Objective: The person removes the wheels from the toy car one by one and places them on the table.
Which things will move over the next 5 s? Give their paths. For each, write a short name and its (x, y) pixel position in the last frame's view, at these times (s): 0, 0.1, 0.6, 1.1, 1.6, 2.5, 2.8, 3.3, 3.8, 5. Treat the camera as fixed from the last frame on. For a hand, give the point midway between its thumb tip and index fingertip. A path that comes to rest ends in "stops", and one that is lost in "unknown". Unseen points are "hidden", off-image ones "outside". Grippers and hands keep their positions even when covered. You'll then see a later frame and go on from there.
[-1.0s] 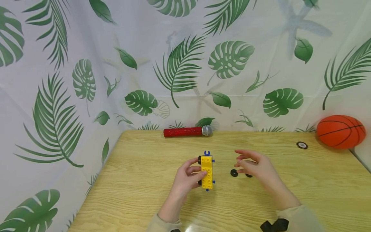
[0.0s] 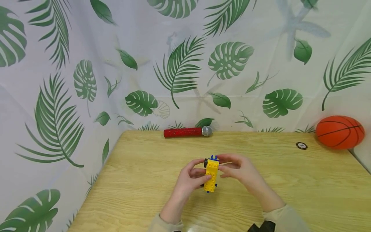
black toy wheel: (206, 163) (206, 163) (209, 164) (212, 163) (215, 162) (220, 161) (221, 163) (222, 167) (221, 168) (220, 172)
black toy wheel: (202, 186) (202, 185) (201, 181) (200, 177) (198, 173) (200, 166) (200, 163) (201, 162) stops
right hand: (221, 157) (221, 158) (221, 160) (222, 161) (222, 162) (226, 163) (225, 162) (222, 161) (221, 163) (218, 166)

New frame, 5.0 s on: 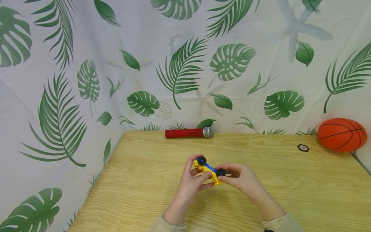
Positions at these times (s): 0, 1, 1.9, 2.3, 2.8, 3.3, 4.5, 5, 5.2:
black toy wheel: (221, 173) (222, 182) (222, 182) (222, 182) (222, 183) (222, 183) (227, 178) (232, 174) (233, 173)
black toy wheel: (202, 161) (208, 165) (210, 165) (209, 164) (210, 165) (211, 165) (209, 163) stops
right hand: (219, 167) (221, 176) (221, 178) (222, 178) (222, 179) (223, 179) (226, 171) (229, 168) (231, 166)

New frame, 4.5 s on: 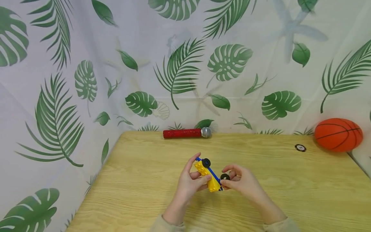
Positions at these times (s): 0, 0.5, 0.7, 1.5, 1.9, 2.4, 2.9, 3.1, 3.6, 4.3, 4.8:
black toy wheel: (225, 178) (229, 173) (231, 172) (242, 169) (251, 167) (263, 168) (268, 171) (268, 172) (266, 174) stops
right hand: (224, 171) (227, 168) (228, 166) (240, 163) (249, 161) (260, 163) (266, 167) stops

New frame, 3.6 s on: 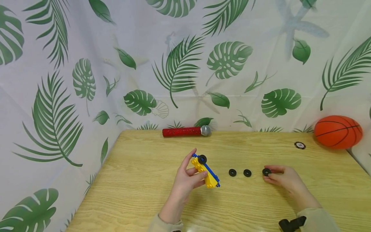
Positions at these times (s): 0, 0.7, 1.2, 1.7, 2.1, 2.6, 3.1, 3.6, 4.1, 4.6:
black toy wheel: (202, 159) (202, 159) (202, 159) (202, 158) (205, 159) (207, 159) (212, 161) (215, 163) (217, 164) (219, 166)
left hand: (206, 156) (206, 157) (205, 156) (205, 157) (206, 158) (207, 159) (209, 161) (211, 161) (212, 162) (214, 164)
right hand: (266, 167) (266, 167) (268, 166) (263, 157) (259, 151) (252, 149) (240, 150) (228, 151) (223, 155) (221, 157)

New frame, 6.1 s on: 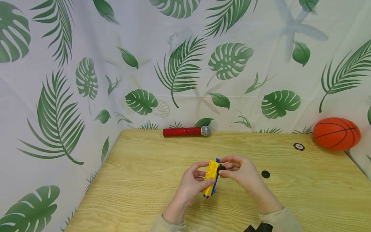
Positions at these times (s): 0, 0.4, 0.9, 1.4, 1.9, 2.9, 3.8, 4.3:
yellow and blue toy car: (212, 178) (212, 178) (209, 172) (210, 172) (209, 171) (208, 170) stops
black toy wheel: (221, 169) (222, 169) (223, 166) (228, 163) (236, 160) (263, 160) (282, 165) (284, 168)
left hand: (216, 166) (217, 167) (214, 165) (212, 162) (210, 159) stops
right hand: (222, 161) (223, 162) (224, 158) (228, 157) (235, 155) (261, 156) (277, 161) (278, 164)

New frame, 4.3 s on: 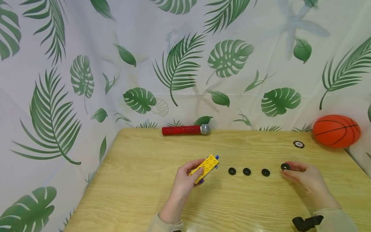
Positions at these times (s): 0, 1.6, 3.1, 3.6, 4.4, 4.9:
yellow and blue toy car: (206, 168) (206, 169) (210, 172) (212, 174) (215, 171) (216, 173)
left hand: (208, 159) (209, 160) (208, 159) (210, 161) (213, 164) (213, 168)

